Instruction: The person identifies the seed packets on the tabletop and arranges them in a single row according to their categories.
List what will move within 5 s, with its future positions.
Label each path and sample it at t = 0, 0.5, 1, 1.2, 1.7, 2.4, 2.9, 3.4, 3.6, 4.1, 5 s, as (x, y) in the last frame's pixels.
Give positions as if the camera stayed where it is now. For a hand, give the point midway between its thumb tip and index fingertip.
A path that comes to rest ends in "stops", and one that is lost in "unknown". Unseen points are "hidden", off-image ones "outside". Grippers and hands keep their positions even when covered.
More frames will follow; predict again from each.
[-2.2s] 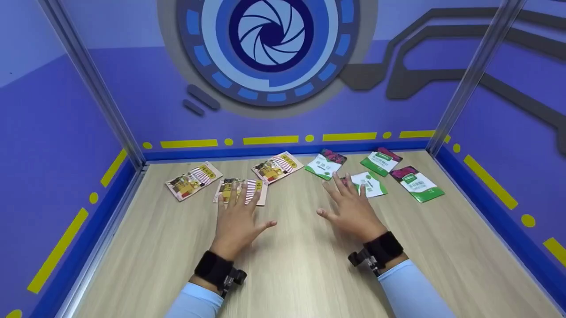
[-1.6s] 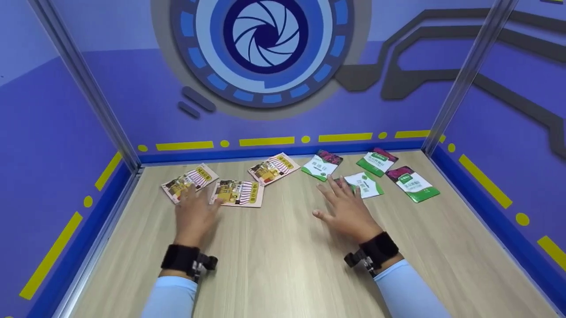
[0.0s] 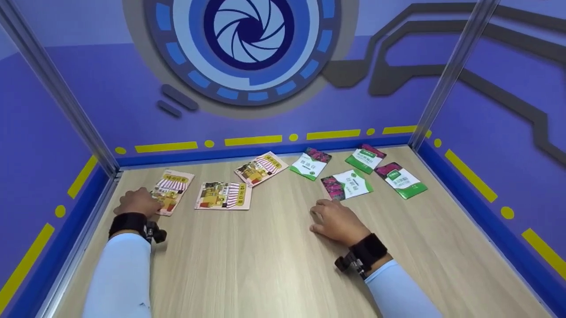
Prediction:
pink seed packet with shop illustration: (171, 192) (173, 180) (213, 168) (228, 166) (258, 175) (276, 179) (276, 179) (275, 182) (275, 181) (275, 181) (199, 182)
left hand: (159, 204) (161, 191) (206, 185) (222, 186) (252, 196) (266, 202) (260, 205) (259, 207) (259, 207) (258, 207) (187, 200)
right hand: (315, 222) (314, 219) (308, 217) (304, 214) (294, 197) (296, 199) (299, 199) (299, 201) (299, 201) (299, 201) (303, 217)

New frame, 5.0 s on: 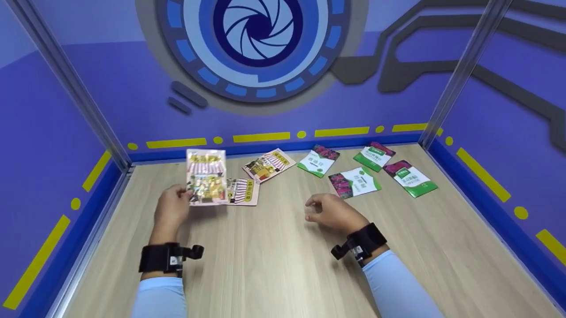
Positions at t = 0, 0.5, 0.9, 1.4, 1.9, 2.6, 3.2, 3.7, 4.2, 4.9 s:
pink seed packet with shop illustration: (207, 178) (180, 200) (183, 203) (178, 197) (175, 197) (171, 197) stops
pink seed packet with shop illustration: (233, 192) (233, 192) (233, 192) (233, 192) (233, 192) (232, 191) (220, 198) (209, 194) stops
left hand: (196, 194) (166, 221) (175, 213) (191, 217) unknown

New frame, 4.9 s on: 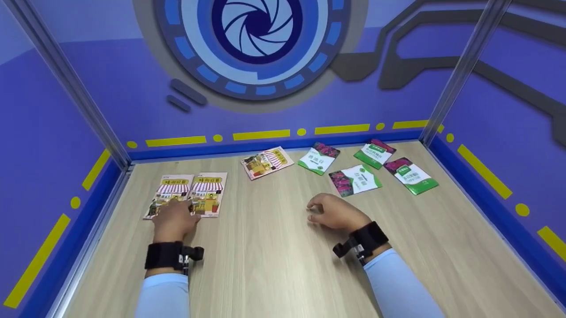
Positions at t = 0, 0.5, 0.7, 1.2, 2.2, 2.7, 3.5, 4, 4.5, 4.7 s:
pink seed packet with shop illustration: (267, 163) (267, 163) (267, 163) (267, 163) (267, 163) (266, 162) (259, 180) (259, 182) (244, 190) (242, 191)
left hand: (200, 212) (201, 210) (201, 208) (208, 206) (225, 204) (259, 192) (272, 212) (264, 202) (253, 212) (252, 213)

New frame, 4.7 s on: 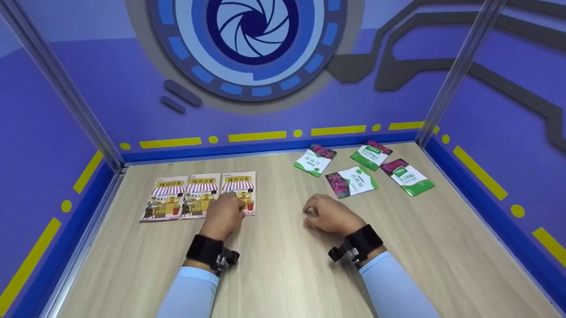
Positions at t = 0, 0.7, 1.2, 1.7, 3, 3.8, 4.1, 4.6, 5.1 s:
white-green seed packet with magenta flowers: (315, 160) (315, 160) (315, 160) (315, 160) (311, 165) (280, 186) (276, 189) (271, 193) (269, 193)
right hand: (308, 218) (308, 218) (308, 218) (308, 214) (305, 191) (279, 209) (276, 213) (272, 217) (272, 219)

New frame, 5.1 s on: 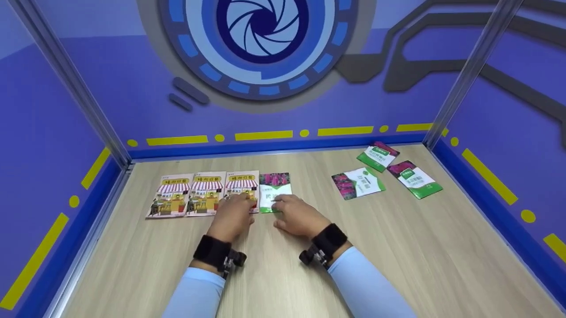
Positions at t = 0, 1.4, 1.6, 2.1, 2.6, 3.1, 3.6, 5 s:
white-green seed packet with magenta flowers: (358, 183) (356, 183) (354, 177) (346, 187) (319, 191) (308, 191) stops
right hand: (278, 218) (375, 191) (369, 195) (345, 200) (320, 202) (309, 204) (307, 203) (344, 184)

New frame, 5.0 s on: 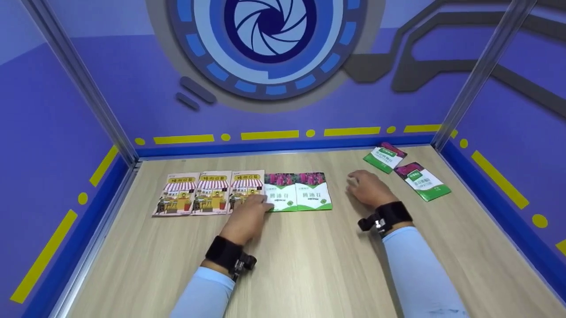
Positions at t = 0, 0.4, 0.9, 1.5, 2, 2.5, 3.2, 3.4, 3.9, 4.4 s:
magenta-topped seed packet with green label: (385, 157) (385, 157) (373, 159) (361, 174) (357, 183) (346, 188) (343, 189) stops
right hand: (350, 185) (368, 181) (369, 180) (361, 191) (356, 192) (348, 197) (342, 199) stops

